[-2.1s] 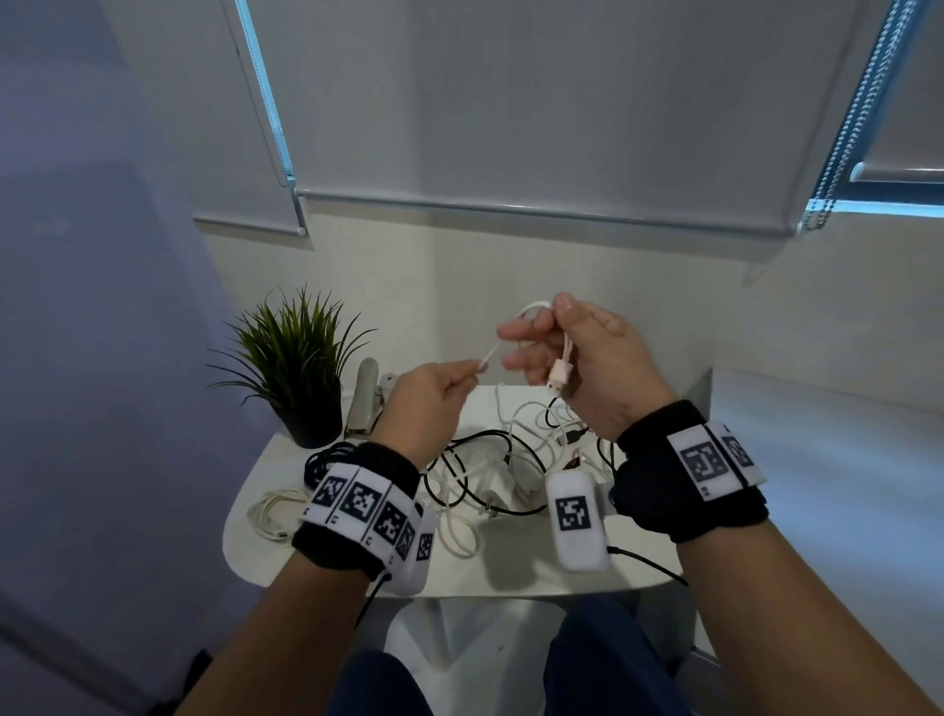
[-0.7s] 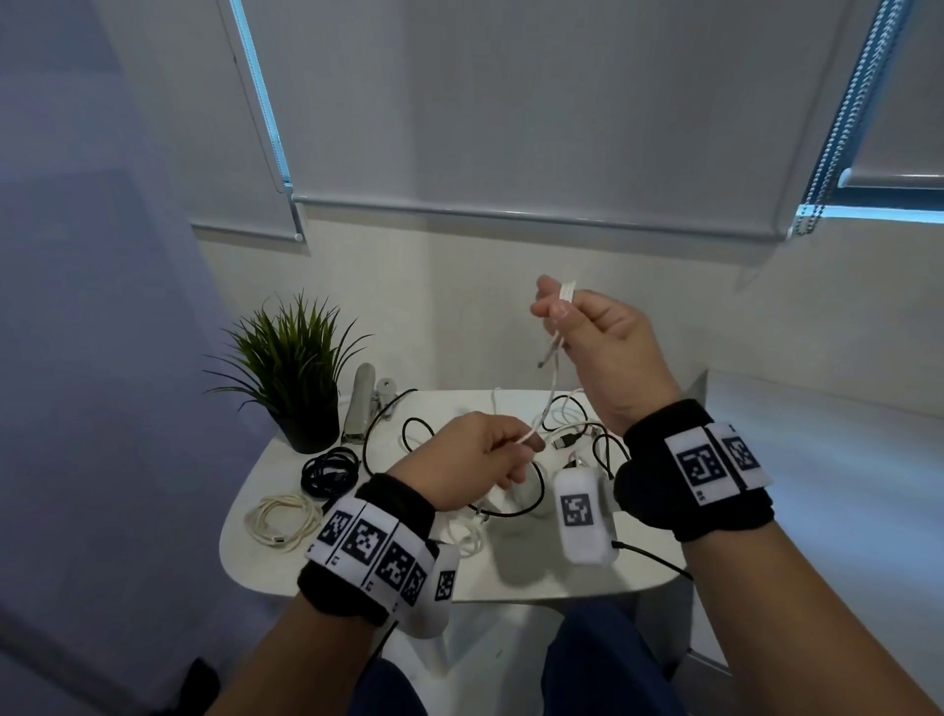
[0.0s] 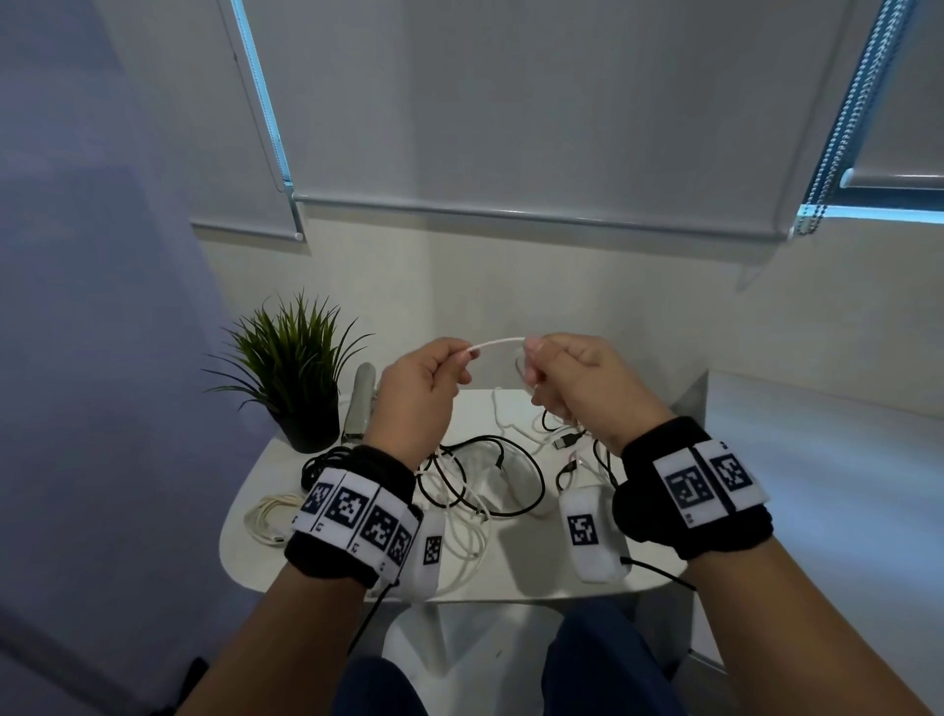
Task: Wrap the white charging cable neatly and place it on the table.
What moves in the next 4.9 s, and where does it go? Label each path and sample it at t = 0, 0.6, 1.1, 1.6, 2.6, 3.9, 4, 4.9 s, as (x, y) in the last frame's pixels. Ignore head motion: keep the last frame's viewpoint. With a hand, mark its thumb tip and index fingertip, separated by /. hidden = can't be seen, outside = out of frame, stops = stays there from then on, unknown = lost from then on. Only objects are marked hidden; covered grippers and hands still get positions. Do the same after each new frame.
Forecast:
white charging cable: (518, 353) (544, 325) (495, 372) (508, 372) (502, 387) (524, 334) (530, 331) (489, 425)
left hand: (462, 350)/(480, 353) (513, 449)/(521, 446) (469, 359)/(470, 368) (480, 360)/(498, 391) (463, 465)/(460, 498) (489, 415)/(500, 404) (496, 432)/(512, 418) (478, 364)/(470, 384)
right hand: (527, 336)/(532, 380) (530, 324)/(511, 320) (496, 375)/(503, 407) (521, 331)/(509, 366) (518, 366)/(511, 381) (549, 314)/(534, 326) (554, 313)/(541, 323) (482, 386)/(491, 417)

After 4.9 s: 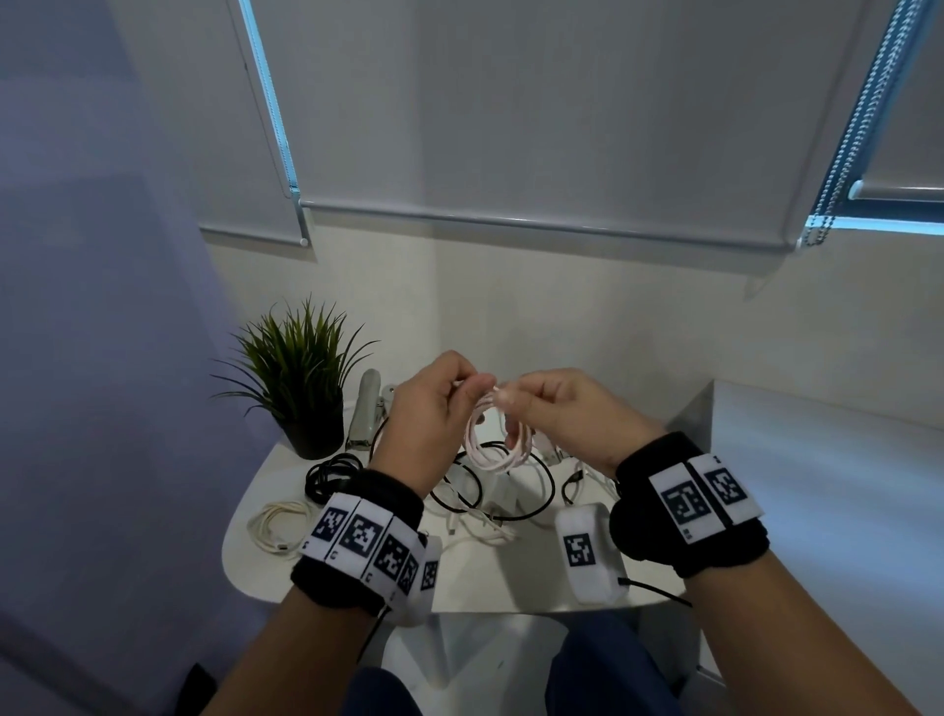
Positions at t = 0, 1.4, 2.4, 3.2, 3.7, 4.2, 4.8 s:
white charging cable: (497, 434) (498, 412) (500, 403) (492, 404) (485, 402) (482, 403) (482, 408)
left hand: (486, 373)/(478, 393) (476, 378)/(481, 380) (477, 378)/(470, 395) (459, 380)/(484, 379) (470, 383)/(483, 390) (477, 388)/(487, 413) (476, 401)/(471, 394)
right hand: (491, 395)/(500, 427) (505, 389)/(492, 396) (509, 387)/(494, 383) (507, 387)/(491, 389) (491, 401)/(489, 385) (499, 397)/(497, 386) (493, 401)/(500, 399)

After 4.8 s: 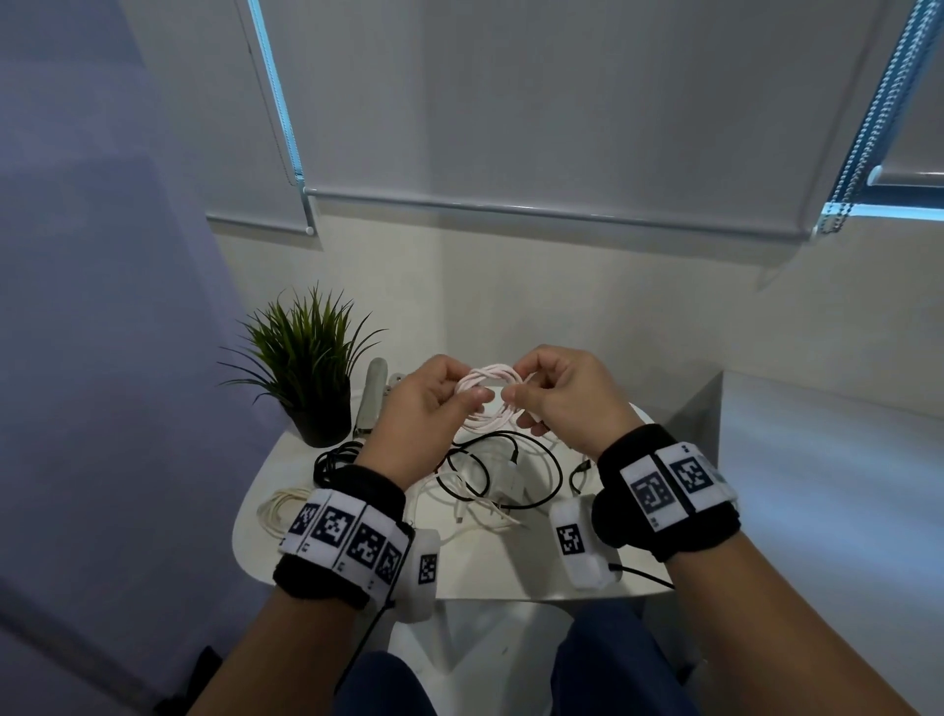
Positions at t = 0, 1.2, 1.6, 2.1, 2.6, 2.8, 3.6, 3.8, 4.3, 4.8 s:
white charging cable: (491, 397) (490, 408) (498, 412) (494, 415) (498, 413) (501, 415) (473, 395) (458, 409) (364, 479) (351, 502)
left hand: (485, 389)/(480, 383) (482, 379)/(486, 388) (498, 385)/(496, 414) (485, 362)/(493, 405) (485, 399)/(477, 391) (481, 397)/(475, 395) (452, 379)/(445, 383) (441, 393)/(435, 395) (331, 463)/(342, 464) (298, 531)/(303, 518)
right hand: (502, 390)/(509, 388) (489, 391)/(488, 375) (503, 380)/(488, 383) (494, 383)/(478, 380) (502, 384)/(487, 380) (501, 389)/(493, 379) (504, 410)/(493, 402) (475, 398)/(477, 407) (388, 465)/(387, 467) (380, 475)/(373, 470)

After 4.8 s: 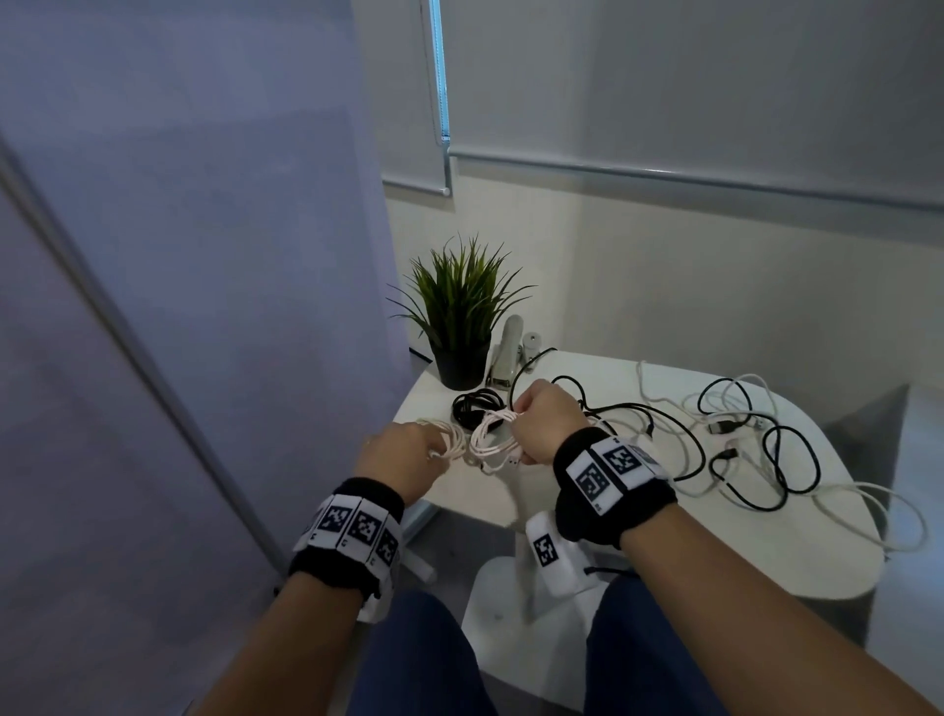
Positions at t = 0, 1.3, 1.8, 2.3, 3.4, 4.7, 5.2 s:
white charging cable: (493, 440) (491, 454) (497, 471) (503, 480) (506, 411) (513, 398) (508, 405)
left hand: (442, 457)/(445, 448) (481, 423)/(492, 418) (475, 481)/(489, 483) (500, 482)/(496, 479) (483, 381)/(495, 383) (516, 414)/(524, 400) (495, 415)/(496, 415)
right hand: (523, 420)/(515, 415) (602, 397)/(582, 397) (533, 433)/(523, 437) (518, 460)/(528, 464) (516, 395)/(510, 383) (516, 369)/(508, 370) (526, 388)/(532, 402)

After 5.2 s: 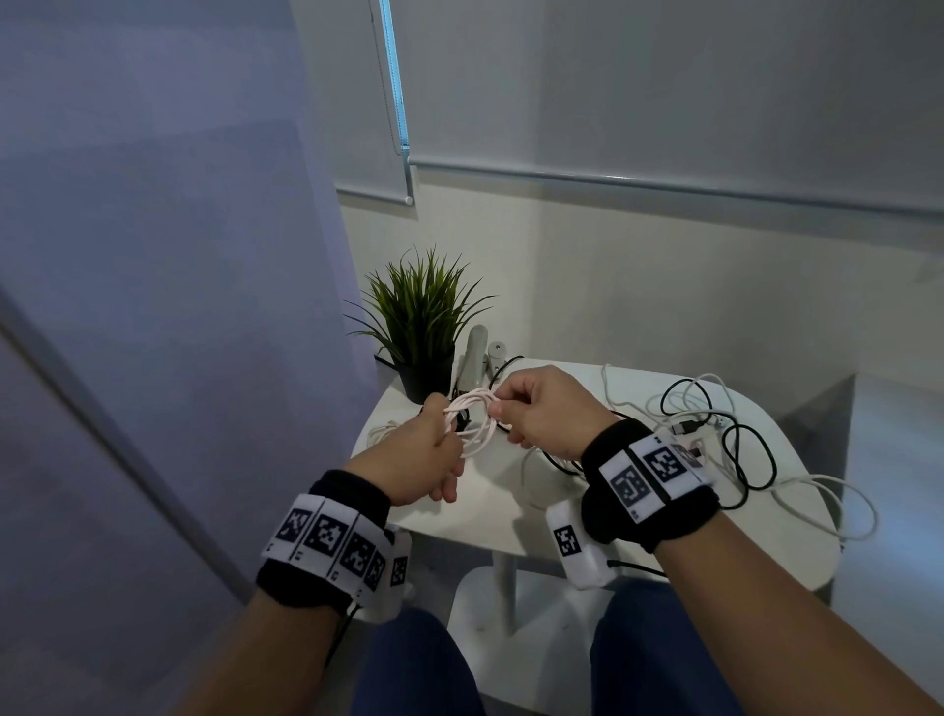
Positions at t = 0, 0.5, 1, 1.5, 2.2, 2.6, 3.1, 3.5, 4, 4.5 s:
white charging cable: (470, 421) (472, 408) (477, 394) (487, 388) (488, 392) (485, 390) (487, 393) (481, 393) (489, 373) (482, 392)
left hand: (457, 431)/(459, 432) (455, 412)/(452, 410) (471, 392)/(448, 406) (459, 391)/(483, 388) (454, 382)/(463, 379) (469, 382)/(460, 388) (463, 370)/(465, 381) (437, 355)/(444, 367) (453, 357)/(456, 368) (453, 340)/(460, 350)
right hand: (488, 402)/(493, 416) (481, 418)/(471, 406) (484, 385)/(494, 413) (499, 379)/(492, 391) (498, 378)/(495, 393) (495, 370)/(481, 369) (487, 371)/(483, 379) (489, 372)/(482, 386) (503, 354)/(494, 357) (489, 371)/(489, 380)

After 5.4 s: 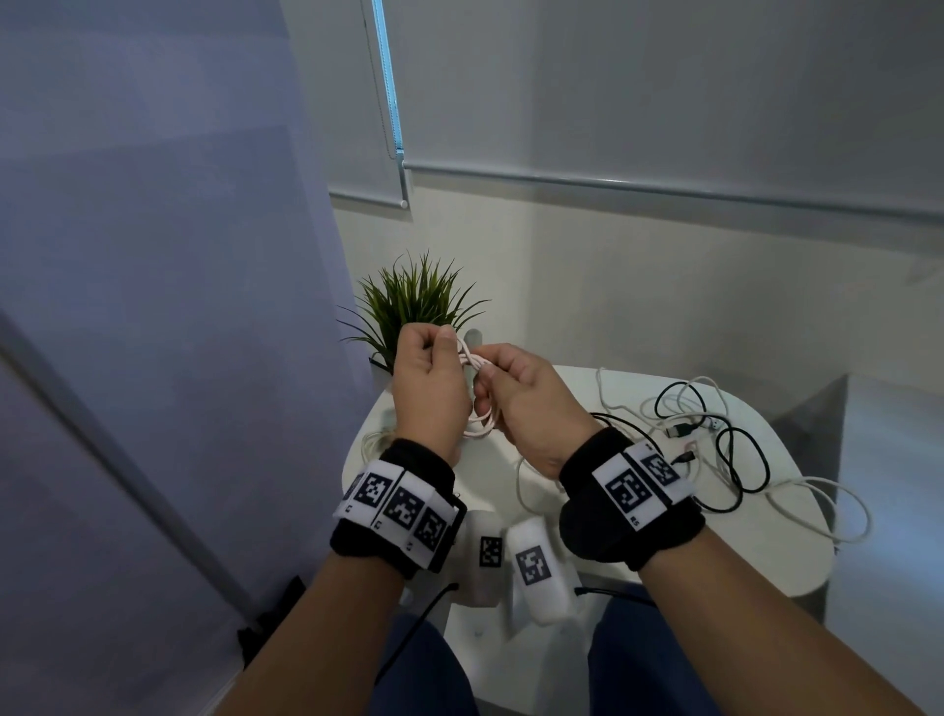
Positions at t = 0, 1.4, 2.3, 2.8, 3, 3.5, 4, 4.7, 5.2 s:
white charging cable: (475, 388) (505, 393) (498, 385) (501, 396) (496, 393) (495, 380) (494, 383) (489, 379) (500, 375)
left hand: (446, 323)/(453, 338) (448, 376)/(456, 386) (485, 370)/(482, 383) (507, 405)/(518, 402) (496, 417)/(509, 395) (481, 392)/(467, 376) (481, 405)/(464, 378) (478, 395)/(471, 393) (470, 390)/(482, 384)
right hand: (480, 369)/(457, 364) (520, 375)/(503, 384) (513, 364)/(494, 357) (512, 371)/(496, 360) (510, 367)/(491, 357) (514, 368)/(504, 361) (507, 375)/(503, 369) (506, 371)/(498, 365) (517, 363)/(510, 361)

